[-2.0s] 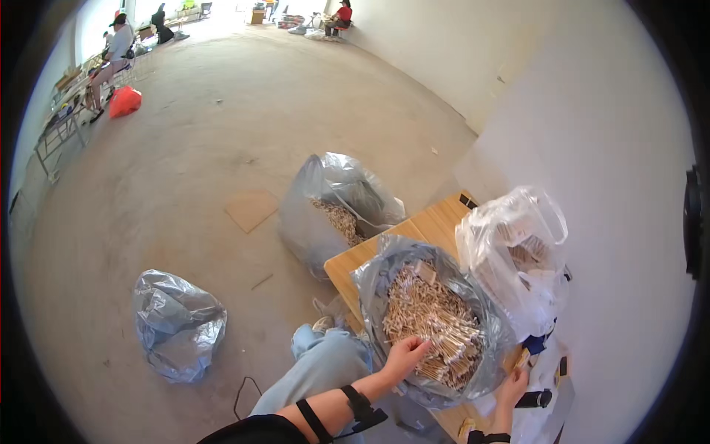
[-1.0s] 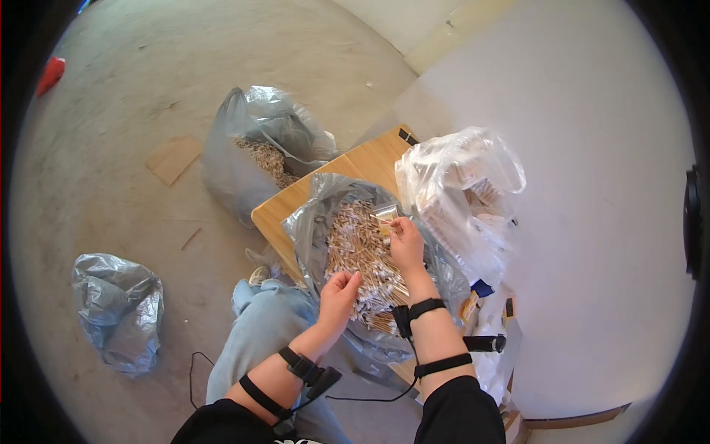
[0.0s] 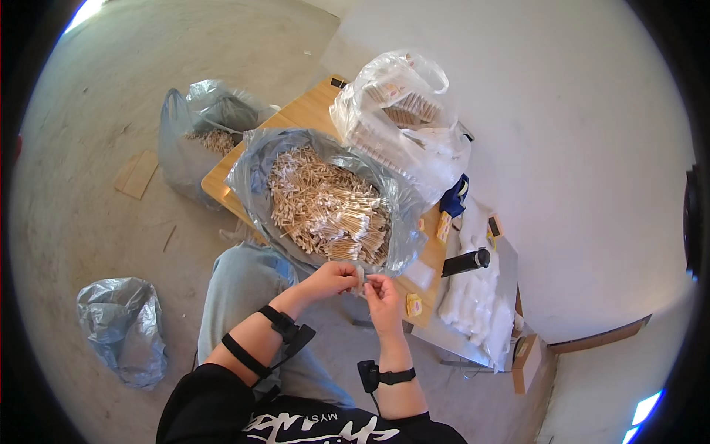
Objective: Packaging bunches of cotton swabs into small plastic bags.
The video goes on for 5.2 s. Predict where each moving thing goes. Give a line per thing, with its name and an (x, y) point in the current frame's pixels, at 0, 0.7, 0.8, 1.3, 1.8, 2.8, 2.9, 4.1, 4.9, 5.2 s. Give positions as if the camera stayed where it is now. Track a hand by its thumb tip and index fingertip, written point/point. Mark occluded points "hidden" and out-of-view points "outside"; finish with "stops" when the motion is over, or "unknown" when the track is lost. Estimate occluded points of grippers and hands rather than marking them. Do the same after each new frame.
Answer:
small clear zip bag: (359, 279) (359, 270) (360, 271) (361, 264) (363, 255) (340, 238) (340, 237) (339, 243) (313, 215) (334, 234)
bunch of cotton swabs: (358, 282) (355, 265) (357, 265) (357, 260) (362, 253) (343, 239) (343, 238) (345, 246) (350, 172) hidden
left hand: (360, 280)/(356, 287) (361, 285)/(354, 284) (363, 290)/(356, 286) (365, 280)/(357, 279) (356, 260)/(353, 253) (323, 222)/(324, 231) (323, 222)/(324, 231) (325, 221)/(318, 234) (293, 197)/(299, 209) (329, 217)/(320, 221)
right hand: (367, 286)/(371, 277) (365, 281)/(369, 272) (365, 283)/(370, 274) (372, 277)/(379, 271) (387, 272)/(392, 263) (359, 237)/(354, 239) (360, 236)/(355, 240) (369, 232)/(355, 240) (387, 173)/(380, 174) (362, 221)/(344, 221)

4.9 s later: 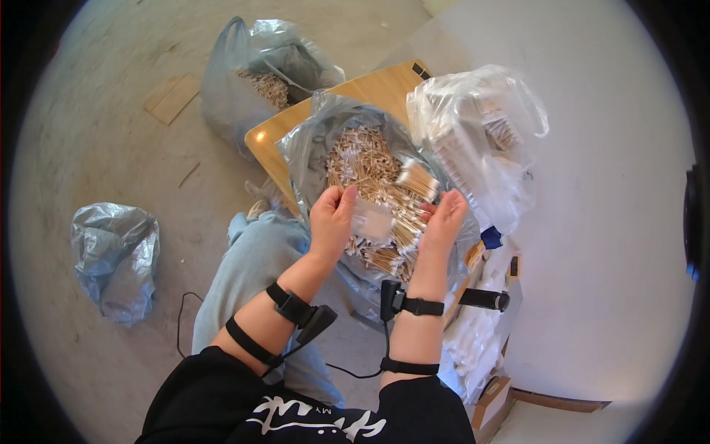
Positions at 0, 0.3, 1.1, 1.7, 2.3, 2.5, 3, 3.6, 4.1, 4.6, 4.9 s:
small clear zip bag: (372, 221) (384, 247) (376, 272) (376, 267) (375, 265) (379, 261) (374, 258) (388, 285) (444, 301) hidden hidden
small yellow label card: (376, 225) (375, 239) (373, 278) (372, 274) (376, 276) (392, 301) (423, 325) stops
left hand: (351, 189)/(352, 205) (387, 228)/(375, 229) (383, 245)/(369, 247) (385, 255)/(374, 250) (380, 266)/(381, 252) (377, 254)/(374, 243) (374, 253)/(371, 241) (384, 278)/(385, 265) (377, 248)/(372, 242) (374, 252)/(373, 247) (385, 268)/(403, 258)
right hand: (457, 197)/(446, 193) (411, 235)/(391, 227) (397, 273)/(385, 269) (378, 274)/(383, 272) (380, 277)/(385, 272) (394, 289)/(398, 286) (427, 325)/(429, 327) (403, 301)/(406, 297) (453, 312)/(456, 313) (424, 288)/(439, 279) (417, 287)/(431, 278)

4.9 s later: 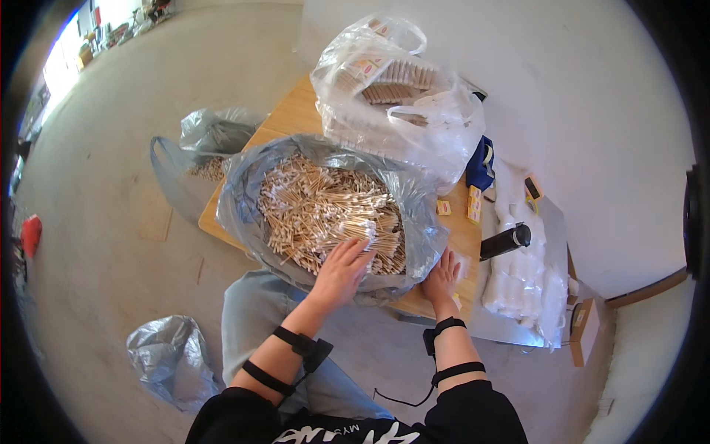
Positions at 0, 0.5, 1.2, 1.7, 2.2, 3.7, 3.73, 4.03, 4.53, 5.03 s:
left hand: (362, 269)/(373, 251) (357, 227)/(363, 209) (352, 223)/(359, 195) (313, 181)/(301, 164) (373, 241)/(381, 231) (351, 247)/(364, 228) (352, 240)/(363, 221) (348, 235)/(351, 208) (329, 253)/(328, 235) (326, 275)/(324, 248)

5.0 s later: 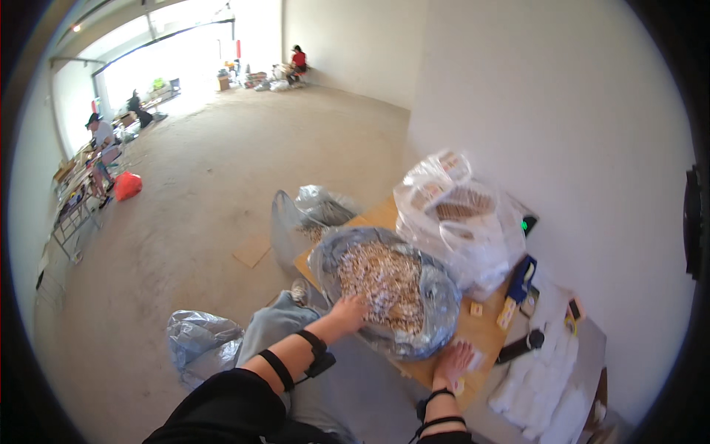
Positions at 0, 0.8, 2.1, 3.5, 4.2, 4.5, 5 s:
large clear plastic sleeve bag: hidden hidden hidden (427, 178) (364, 319) (372, 324) (395, 322)
bunch of cotton swab packets: hidden hidden hidden (427, 178) (364, 319) (372, 324) (395, 322)
left hand: (364, 326)/(371, 308) (362, 311)/(369, 287) (377, 306)/(377, 280) (414, 185)/(398, 155) (323, 312)/(333, 297) (333, 316)/(343, 305) (378, 325)/(375, 326)
right hand: (452, 350)/(461, 342) (445, 350)/(455, 344) (447, 349)/(457, 343) (448, 350)/(459, 344) (413, 347)/(410, 346) (420, 356)/(421, 362) (399, 325)/(401, 329)

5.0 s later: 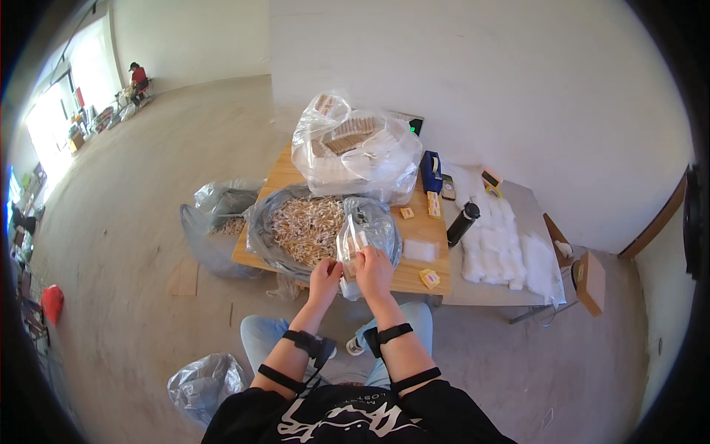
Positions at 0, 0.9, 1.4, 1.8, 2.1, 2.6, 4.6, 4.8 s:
large clear plastic sleeve bag: (354, 253) (353, 259) (355, 263) (354, 265) (357, 267) (352, 266) (337, 230) (339, 215)
bunch of cotton swab packets: (354, 253) (353, 259) (355, 263) (354, 267) (357, 268) (351, 266) (340, 229) (339, 215)
left hand: (340, 264)/(338, 268) (355, 264)/(350, 268) (357, 266)/(350, 271) (354, 265)/(350, 269) (345, 261)/(346, 267) (322, 255)/(317, 260) (280, 229)/(296, 227) (274, 227)/(287, 228)
right hand: (359, 253)/(363, 255) (357, 268)/(362, 259) (359, 270)/(363, 263) (361, 269)/(367, 263) (376, 264)/(384, 259) (380, 253)/(384, 253) (380, 243)/(373, 241) (373, 224)/(373, 223)

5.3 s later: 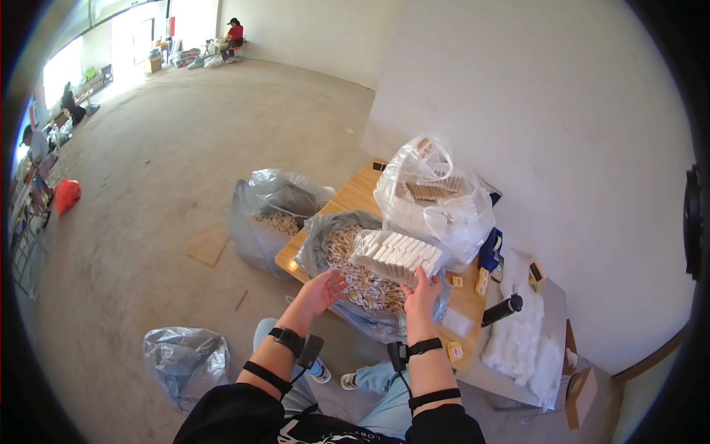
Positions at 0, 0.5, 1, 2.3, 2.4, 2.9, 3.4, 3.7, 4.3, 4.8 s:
large clear plastic sleeve bag: (397, 256) (399, 234) (402, 239) (400, 247) (399, 244) (395, 248) (400, 251) (407, 253) (425, 241) (435, 228)
bunch of cotton swab packets: (397, 256) (398, 234) (396, 241) (390, 250) (389, 247) (386, 253) (386, 261) (388, 265) (384, 278) (384, 278)
left hand: (330, 270)/(338, 271) (324, 272)/(334, 273) (323, 275)/(333, 277) (335, 285)/(343, 287) (332, 285)/(341, 287) (335, 287)/(343, 288) (353, 291)/(360, 293) (367, 284)/(372, 288) (389, 300)/(378, 289) (393, 312)/(379, 289)
right hand: (420, 268)/(431, 273) (415, 233)/(432, 236) (425, 233)/(444, 236) (432, 228)/(435, 233) (433, 217)/(436, 222) (432, 197)/(436, 202) (431, 199)/(436, 204) (434, 203)/(437, 208) (443, 207)/(447, 213) (463, 204)/(465, 208)

